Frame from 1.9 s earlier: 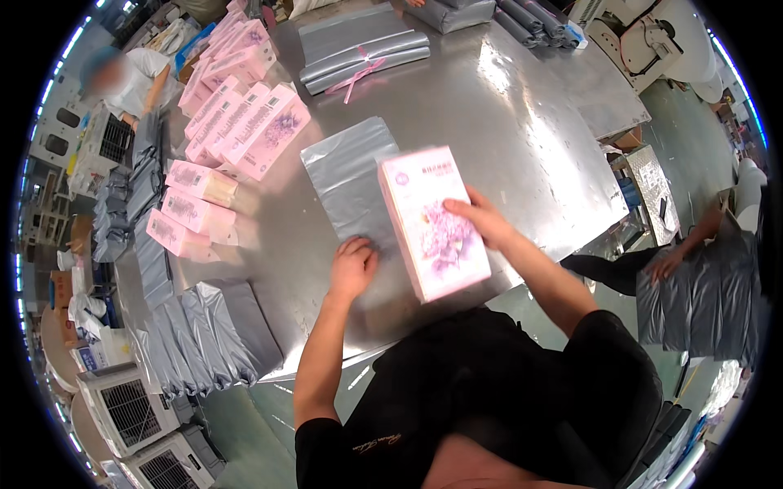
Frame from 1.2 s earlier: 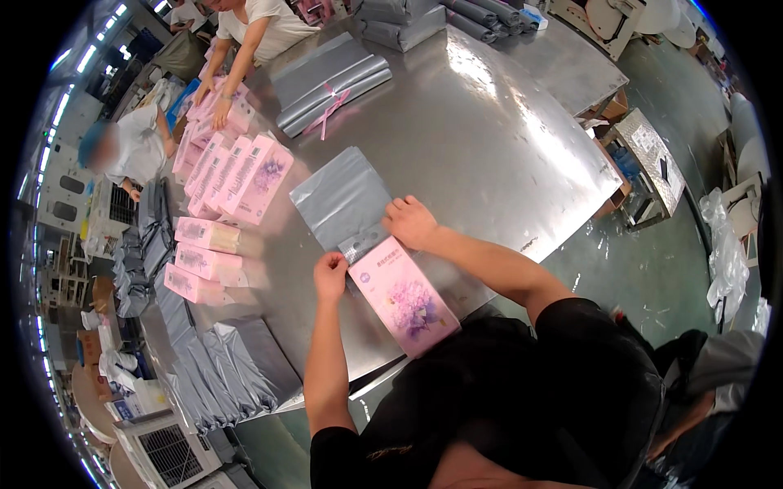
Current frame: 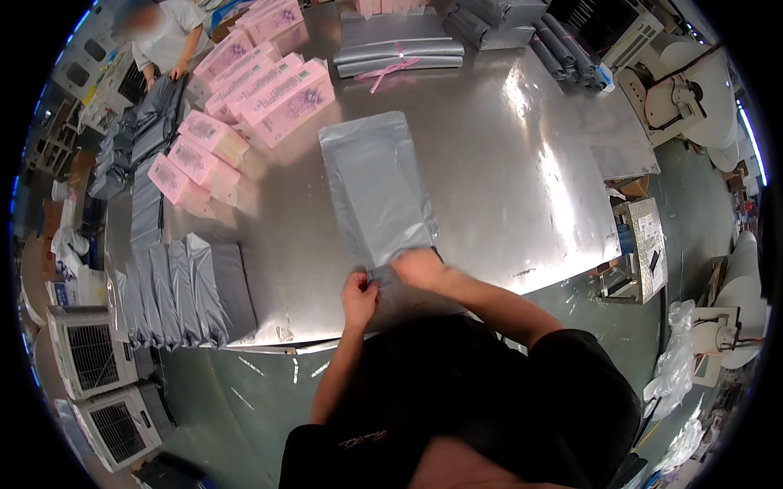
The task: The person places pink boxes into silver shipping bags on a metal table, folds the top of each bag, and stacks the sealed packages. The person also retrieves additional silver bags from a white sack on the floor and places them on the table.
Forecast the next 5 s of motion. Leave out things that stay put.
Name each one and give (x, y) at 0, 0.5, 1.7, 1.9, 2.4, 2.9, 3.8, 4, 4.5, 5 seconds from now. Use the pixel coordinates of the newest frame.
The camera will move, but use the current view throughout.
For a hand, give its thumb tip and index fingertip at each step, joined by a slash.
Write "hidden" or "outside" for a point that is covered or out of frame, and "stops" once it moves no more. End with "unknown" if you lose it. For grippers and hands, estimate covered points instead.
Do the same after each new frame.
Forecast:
pink floral box: (203, 167) (203, 167) (203, 167) (203, 167) (204, 166) (303, 246) (401, 276) (400, 275) (400, 275) hidden
silver shipping bag: (380, 204) (379, 207) (372, 192) (333, 249) (243, 289) stops
silver shipping bag: hidden hidden hidden (368, 167) (368, 167) (368, 167) (374, 173) (373, 170) (374, 178) (378, 207)
left hand: (375, 280)/(372, 280) (368, 294)/(369, 281) (356, 240)/(353, 239) (321, 280)/(330, 271) (290, 320)/(284, 304) (341, 286)/(293, 253) (351, 234)/(350, 226) (346, 224)/(344, 222) (355, 249)/(348, 240) (370, 285)/(367, 285)
right hand: (391, 266)/(398, 264) (400, 296)/(401, 292) (418, 219)/(418, 204) (367, 261)/(360, 214) (238, 196)/(225, 191) (286, 216)/(287, 212) (416, 295)/(420, 252) (421, 241)/(422, 220) (419, 229)/(419, 222) (435, 270)/(437, 264)

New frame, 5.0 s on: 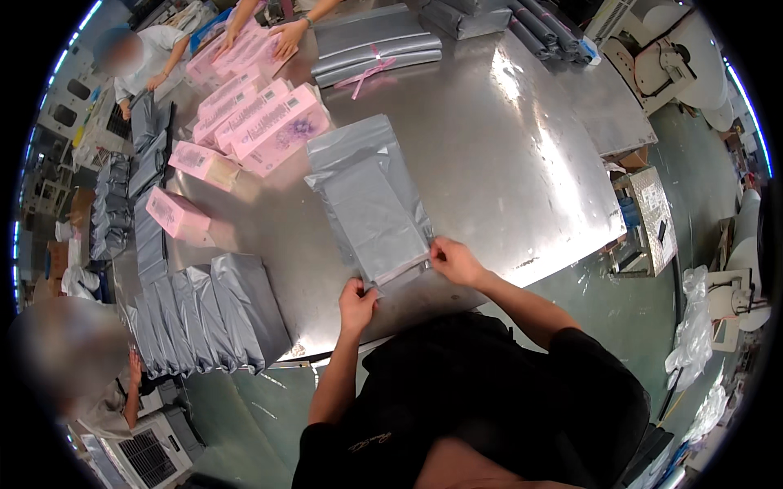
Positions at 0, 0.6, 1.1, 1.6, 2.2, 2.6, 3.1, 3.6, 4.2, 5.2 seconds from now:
pink floral box: (283, 131) (283, 131) (283, 131) (283, 131) (283, 131) (283, 131) (283, 131) (283, 131) (271, 138) (413, 282)
silver shipping bag: (372, 216) (371, 212) (374, 220) (365, 212) (368, 203) (369, 195) (380, 244) (275, 298) (269, 303) (269, 303)
left hand: (375, 294)/(371, 294) (375, 299)/(377, 293) (357, 304)/(363, 287) (356, 297)/(360, 290) (353, 272)/(345, 263) (353, 247)/(337, 230) (370, 301)/(350, 271) (344, 345)/(346, 334) (348, 298)/(348, 289) (351, 236)/(349, 234)
right hand: (437, 272)/(439, 267) (378, 295)/(377, 288) (533, 285)/(518, 276) (437, 248)/(428, 245) (428, 222)/(431, 232) (408, 222)/(412, 220) (421, 264)/(398, 236) (298, 326)/(285, 284) (313, 129)/(279, 101) (443, 287)/(449, 274)

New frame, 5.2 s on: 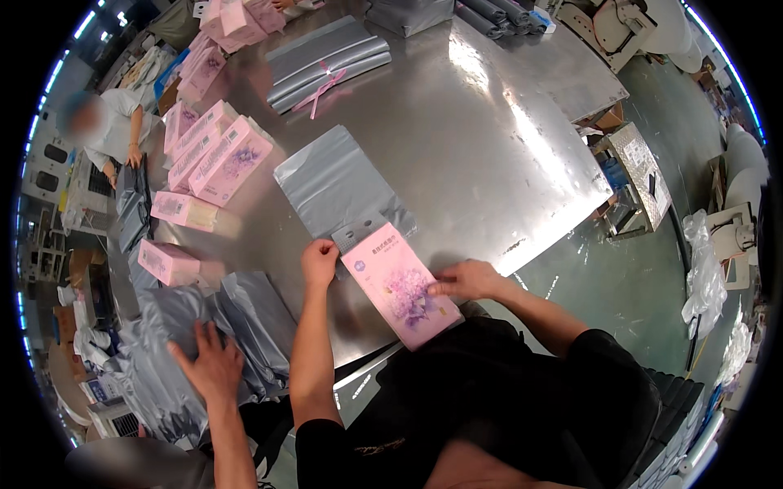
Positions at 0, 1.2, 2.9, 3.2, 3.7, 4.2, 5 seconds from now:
pink floral box: (169, 263) (169, 263) (169, 263) (169, 263) (169, 263) (166, 259) (368, 258)
silver shipping bag: (341, 191) (358, 225) (347, 225) (346, 223) (276, 318) (239, 355) (239, 355)
left hand: (334, 249)/(332, 248) (375, 303)/(368, 298) (343, 283)/(345, 283) (342, 268)/(338, 265) (348, 347)/(355, 334) (301, 356)/(290, 352) (382, 293)/(324, 267)
right hand: (429, 285)/(435, 271) (433, 265)/(435, 256) (405, 224)/(411, 228) (391, 226)/(391, 212) (299, 348)/(288, 288) (199, 267)/(187, 274) (394, 205)/(378, 168)

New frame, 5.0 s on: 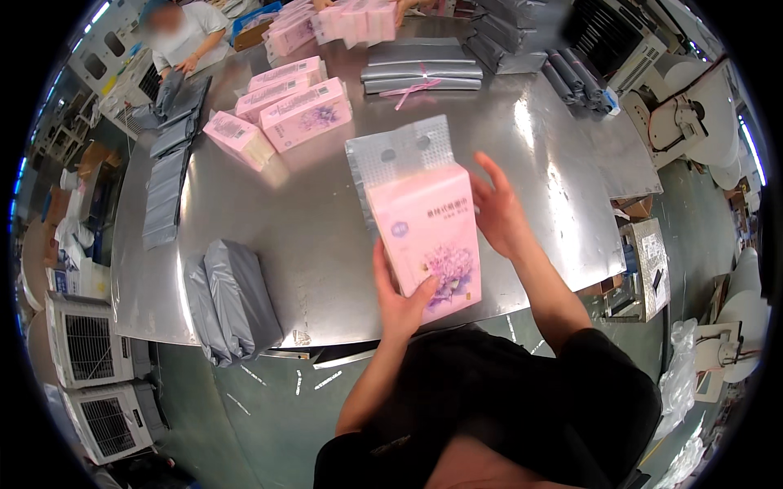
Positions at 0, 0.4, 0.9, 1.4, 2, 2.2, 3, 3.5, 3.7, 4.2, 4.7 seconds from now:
pink floral box: (427, 243) (496, 247) (463, 248) (477, 259) (433, 282) (424, 283) (421, 290) hidden hidden hidden hidden
silver shipping bag: (379, 165) (398, 188) (392, 180) (393, 184) (401, 181) (394, 180) (401, 191) (408, 222) stops
left hand: (434, 277)/(382, 239) (397, 226)/(383, 209) (393, 246)/(391, 242) (390, 254)/(395, 250) (384, 242)/(384, 236) (376, 233)/(374, 230) (392, 285)/(383, 275) (399, 293)/(393, 293) (398, 295)/(395, 296) (392, 305)/(396, 295) (387, 296)/(401, 285)
right hand: (483, 200)/(469, 168) (518, 262)/(507, 247) (487, 263)/(475, 243) (507, 274)/(487, 256) (455, 299)/(452, 264) (454, 273)/(451, 253) (449, 263)/(449, 254) (444, 310)/(443, 302) (413, 280)/(411, 276) (426, 317)/(426, 311) (492, 267)/(473, 261)

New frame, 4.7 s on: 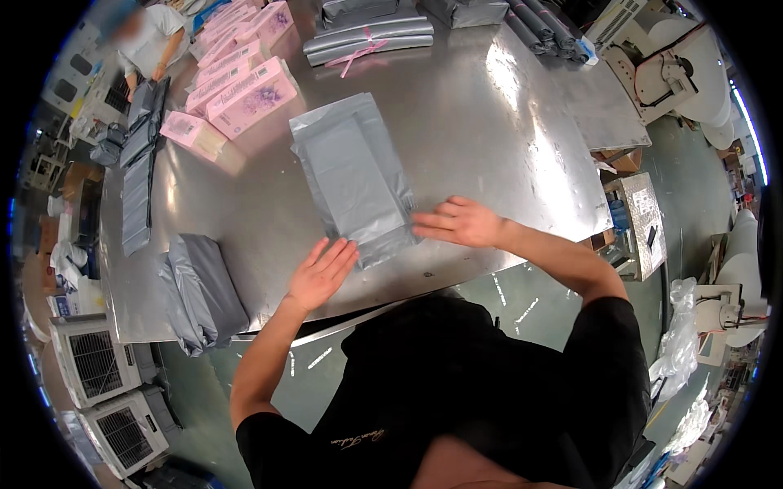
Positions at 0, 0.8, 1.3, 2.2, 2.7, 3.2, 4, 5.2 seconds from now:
pink floral box: (252, 98) (252, 98) (252, 98) (252, 98) (246, 94) (383, 253) (378, 254) hidden
silver shipping bag: (354, 187) (342, 173) (309, 226) (216, 277) stops
silver shipping bag: hidden hidden (337, 151) (337, 151) (337, 151) (350, 147) (347, 150) (348, 183)
left hand: (340, 270)/(353, 257) (333, 224)/(332, 222) (323, 280)/(322, 253) (309, 282)/(308, 270) (349, 221)/(344, 201) (337, 217)/(336, 208) (334, 228)/(328, 220) (355, 263)/(351, 270)
right hand: (451, 231)/(427, 225) (390, 197)/(392, 193) (367, 231)/(348, 217) (237, 157)/(232, 137) (287, 91)/(253, 69) (403, 274)/(407, 242) (398, 201)/(398, 193) (365, 243)/(362, 239)

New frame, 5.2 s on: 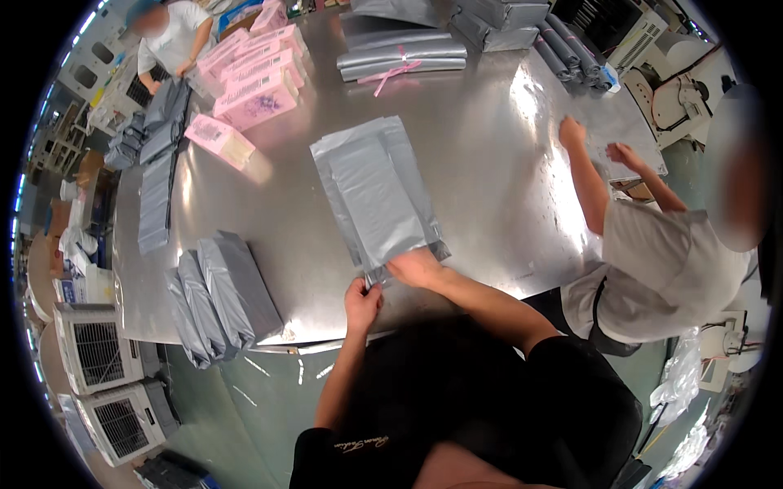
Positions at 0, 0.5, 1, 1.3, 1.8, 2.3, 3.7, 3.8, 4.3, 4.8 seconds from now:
pink floral box: (220, 141) (220, 141) (220, 141) (220, 141) (220, 141) (220, 141) (220, 141) (220, 141) (217, 140) (287, 199)
silver shipping bag: (377, 205) (381, 207) (383, 208) (377, 206) (383, 200) (384, 219) (290, 258) (256, 275) (222, 298) (222, 298)
left hand: (379, 285)/(375, 291) (378, 291)/(382, 289) (360, 286)/(374, 271) (363, 284)/(370, 276) (349, 270)/(342, 258) (374, 271)/(371, 268) (331, 308)/(338, 298) (325, 320)/(331, 310) (307, 325)/(312, 316) (307, 277)/(303, 264)
right hand: (391, 266)/(388, 261) (398, 299)/(397, 293) (484, 254)/(461, 245) (451, 245)/(438, 241) (453, 210)/(455, 218) (445, 220)/(450, 230) (304, 296)/(303, 244) (278, 308)/(272, 255) (219, 152)/(215, 125) (318, 181)/(314, 153)

